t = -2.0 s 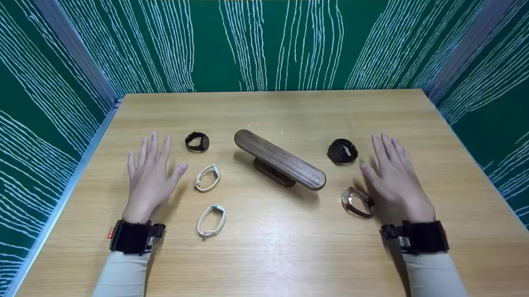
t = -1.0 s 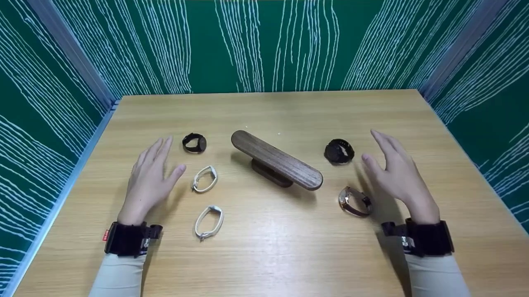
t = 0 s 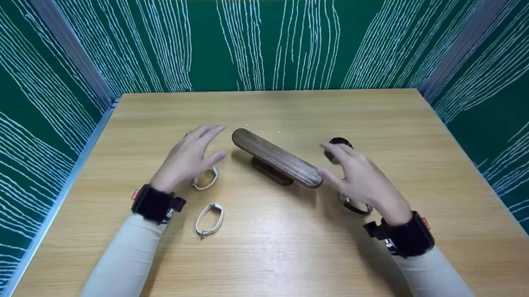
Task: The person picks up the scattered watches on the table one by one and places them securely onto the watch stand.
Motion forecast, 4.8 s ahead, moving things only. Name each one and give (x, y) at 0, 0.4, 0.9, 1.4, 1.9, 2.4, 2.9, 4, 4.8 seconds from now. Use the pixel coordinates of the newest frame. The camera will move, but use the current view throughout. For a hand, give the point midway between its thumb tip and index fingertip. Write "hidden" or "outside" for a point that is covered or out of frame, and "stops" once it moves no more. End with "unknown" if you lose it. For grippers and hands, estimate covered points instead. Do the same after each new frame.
left hand: (236, 138) (251, 136) (258, 138) (258, 138) (257, 137) (255, 139) (254, 142) (250, 150) (249, 156)
right hand: (330, 155) (319, 165) (312, 171) (311, 172) (312, 172) (313, 169) (314, 168) (319, 163) (321, 160)

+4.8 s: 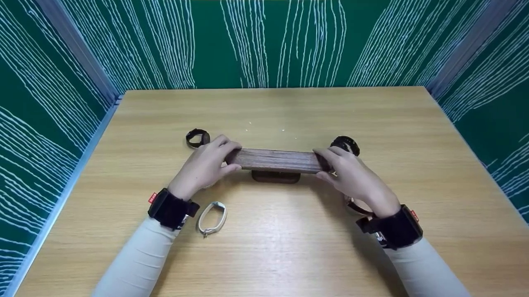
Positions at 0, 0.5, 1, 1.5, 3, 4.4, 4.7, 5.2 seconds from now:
rose-gold watch with brown strap: (359, 201) (359, 201) (359, 201) (359, 201) (360, 200) (335, 183) (318, 177) (290, 171)
left hand: (252, 155) (252, 158) (252, 161) (254, 160) (259, 164) (273, 160) (281, 162) (292, 171)
right hand: (326, 160) (326, 160) (327, 161) (329, 160) (366, 186) (344, 176) (331, 174) (311, 169)

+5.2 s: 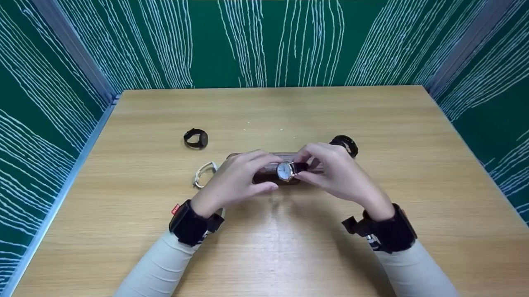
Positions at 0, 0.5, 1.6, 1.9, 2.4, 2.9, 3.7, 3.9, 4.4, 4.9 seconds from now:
rose-gold watch with brown strap: (288, 172) (281, 173) (281, 170) (280, 171) (280, 168) (279, 166) (238, 140) (232, 139) (228, 144) (227, 149)
left hand: (290, 171) (286, 173) (284, 170) (284, 170) (284, 167) (282, 167) (243, 142) (237, 140) (233, 144) (234, 150)
right hand: (309, 169) (303, 170) (299, 173) (299, 173) (299, 171) (297, 169) (322, 149) (323, 150) (323, 155) (324, 157)

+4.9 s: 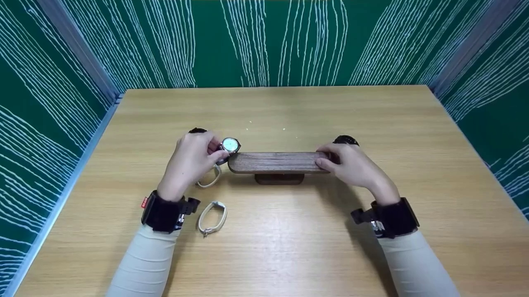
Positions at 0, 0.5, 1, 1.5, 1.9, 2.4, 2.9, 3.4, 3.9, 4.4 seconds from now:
rose-gold watch with brown strap: (229, 148) (229, 154) (230, 156) (233, 159) (235, 160) (236, 161) (237, 160) (240, 160) (243, 159) (250, 159)
left hand: (236, 150) (237, 155) (238, 161) (240, 165) (240, 166) (243, 168) (244, 167) (250, 167) (252, 168) (256, 167)

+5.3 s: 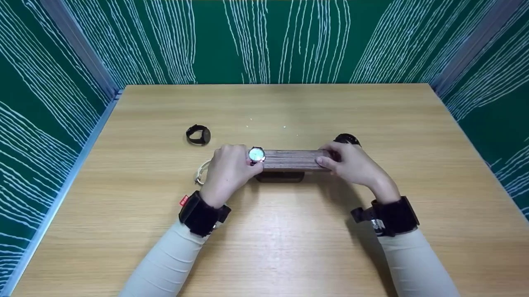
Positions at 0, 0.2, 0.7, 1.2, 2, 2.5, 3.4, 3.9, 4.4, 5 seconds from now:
rose-gold watch with brown strap: (256, 158) (257, 157) (258, 157) (260, 157) (263, 157) (266, 157) (270, 158) (271, 157) stops
left hand: (263, 165) (264, 164) (265, 164) (267, 165) (270, 165) (271, 164) (276, 165) (278, 165) (279, 165) (282, 167)

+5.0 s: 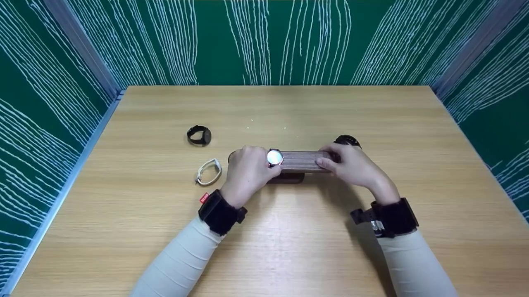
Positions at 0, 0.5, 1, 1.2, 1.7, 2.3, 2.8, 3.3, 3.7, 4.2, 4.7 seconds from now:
white fitness band: hidden hidden hidden hidden (212, 216) (212, 216) (212, 215) (211, 211) (221, 206) (245, 189) (275, 173)
left hand: (282, 167) (284, 169) (283, 171) (276, 167) (250, 163) (221, 199) (218, 206) (222, 200) (236, 196) (261, 185) (287, 169)
right hand: (327, 157) (327, 157) (327, 156) (328, 153) (324, 149) (312, 159) (310, 161) (309, 160) (310, 160) (307, 158) (296, 165)

